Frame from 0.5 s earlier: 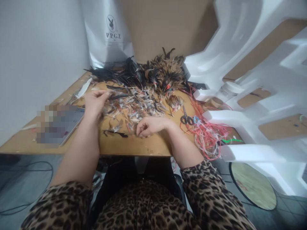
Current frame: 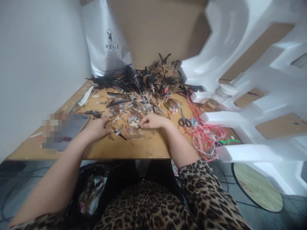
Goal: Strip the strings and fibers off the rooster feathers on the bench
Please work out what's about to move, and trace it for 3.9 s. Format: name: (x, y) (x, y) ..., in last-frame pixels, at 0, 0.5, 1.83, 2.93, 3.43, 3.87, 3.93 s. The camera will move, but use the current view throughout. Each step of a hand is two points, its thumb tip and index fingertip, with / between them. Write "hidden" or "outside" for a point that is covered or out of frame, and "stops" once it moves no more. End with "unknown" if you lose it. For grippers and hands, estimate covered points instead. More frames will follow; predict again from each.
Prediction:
small bunch of brown and grey feathers: hidden hidden (121, 100) (128, 100) (126, 102) stops
right hand: (144, 128)/(140, 128) (140, 114)/(136, 111) (128, 105)/(127, 106) (133, 98)/(133, 98) (129, 102)/(129, 104) (128, 107)/(129, 109) (129, 105)/(130, 107)

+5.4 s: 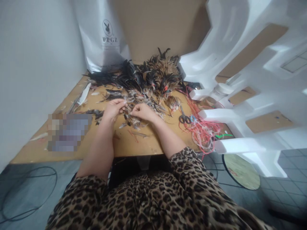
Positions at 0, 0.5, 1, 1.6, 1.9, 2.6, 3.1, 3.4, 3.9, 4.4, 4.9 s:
small bunch of brown and grey feathers: (128, 101) (129, 101) (131, 103) (131, 104) (132, 105) (132, 107) (133, 105) (133, 106) (133, 106) (127, 101) (128, 100)
left hand: (128, 103)/(127, 103) (128, 103)/(127, 102) (131, 105)/(130, 105) (132, 105)/(131, 105) (132, 106)/(132, 107) (133, 109)/(131, 108) (132, 107)/(131, 105) (133, 108)/(133, 107) (134, 109)/(134, 108) (127, 102)/(126, 102) (127, 103)/(127, 103)
right hand: (130, 113)/(133, 114) (132, 110)/(134, 112) (133, 103)/(135, 105) (132, 105)/(133, 107) (134, 106)/(134, 107) (134, 109)/(134, 111) (133, 103)/(134, 106) (133, 103)/(136, 106) (132, 104)/(134, 106) (129, 116)/(128, 116) (121, 125)/(122, 126)

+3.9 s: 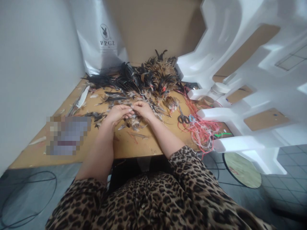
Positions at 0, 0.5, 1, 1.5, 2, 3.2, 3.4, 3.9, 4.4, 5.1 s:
small bunch of brown and grey feathers: (131, 108) (125, 103) (126, 102) (127, 104) (129, 106) (127, 103) (120, 99) (124, 101) (128, 103) (134, 106)
left hand: (133, 110)/(133, 110) (125, 104)/(124, 104) (126, 104)/(125, 105) (126, 105)/(126, 105) (129, 107)/(128, 106) (126, 105)/(124, 104) (120, 101)/(119, 101) (124, 102)/(122, 102) (128, 106)/(127, 105) (134, 109)/(133, 108)
right hand: (131, 106)/(133, 108) (128, 118)/(127, 118) (120, 126)/(121, 127) (127, 110)/(129, 112) (129, 109)/(131, 110) (131, 106)/(132, 108) (129, 114)/(129, 115) (137, 116)/(135, 116) (136, 114)/(134, 114) (139, 109)/(137, 105)

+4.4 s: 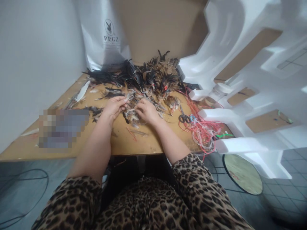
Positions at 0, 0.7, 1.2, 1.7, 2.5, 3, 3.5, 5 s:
small bunch of brown and grey feathers: (129, 98) (135, 102) (134, 99) (136, 102) (133, 99) (133, 98) (137, 102) (132, 101)
left hand: (129, 101)/(128, 100) (134, 105)/(134, 104) (132, 101)/(131, 100) (135, 104)/(133, 103) (132, 102)/(131, 100) (133, 102)/(131, 100) (136, 105)/(135, 104) (132, 102)/(131, 101)
right hand: (136, 110)/(135, 110) (140, 104)/(138, 101) (139, 111)/(136, 102) (134, 164)/(132, 160) (137, 117)/(138, 118) (139, 104)/(140, 106) (137, 102)/(139, 104) (135, 117)/(130, 116)

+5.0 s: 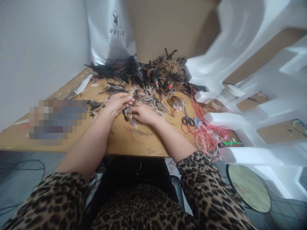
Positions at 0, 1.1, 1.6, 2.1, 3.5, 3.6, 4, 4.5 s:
small bunch of brown and grey feathers: (133, 97) (134, 98) (137, 101) (137, 100) (137, 101) (137, 101) (137, 102) (136, 98)
left hand: (133, 98)/(132, 98) (133, 98)/(132, 98) (136, 103)/(136, 102) (135, 102)/(135, 101) (136, 103)/(135, 102) (136, 103)/(136, 103) (138, 105)/(138, 105) (135, 101)/(135, 100)
right hand: (134, 115)/(130, 114) (139, 99)/(142, 102) (139, 97)/(142, 101) (137, 99)/(138, 97) (140, 102)/(140, 103) (139, 102)/(139, 103) (138, 103)/(140, 104) (142, 96)/(143, 97)

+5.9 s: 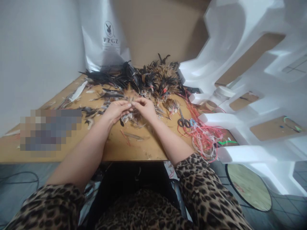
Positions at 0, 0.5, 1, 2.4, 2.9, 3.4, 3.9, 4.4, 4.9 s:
small bunch of brown and grey feathers: (131, 102) (128, 98) (127, 99) (131, 107) (131, 108) (131, 108) (130, 106) (130, 101) (127, 98)
left hand: (133, 106)/(133, 105) (128, 101)/(128, 101) (126, 102)/(126, 102) (130, 110)/(130, 110) (131, 110)/(130, 110) (131, 109)/(130, 109) (130, 110)/(129, 110) (127, 104)/(127, 104) (125, 102)/(124, 102)
right hand: (133, 103)/(133, 104) (130, 109)/(130, 109) (127, 114)/(127, 115) (135, 110)/(133, 111) (132, 117)/(135, 117) (132, 114)/(133, 116) (136, 105)/(140, 108) (135, 106)/(139, 108) (127, 117)/(125, 115)

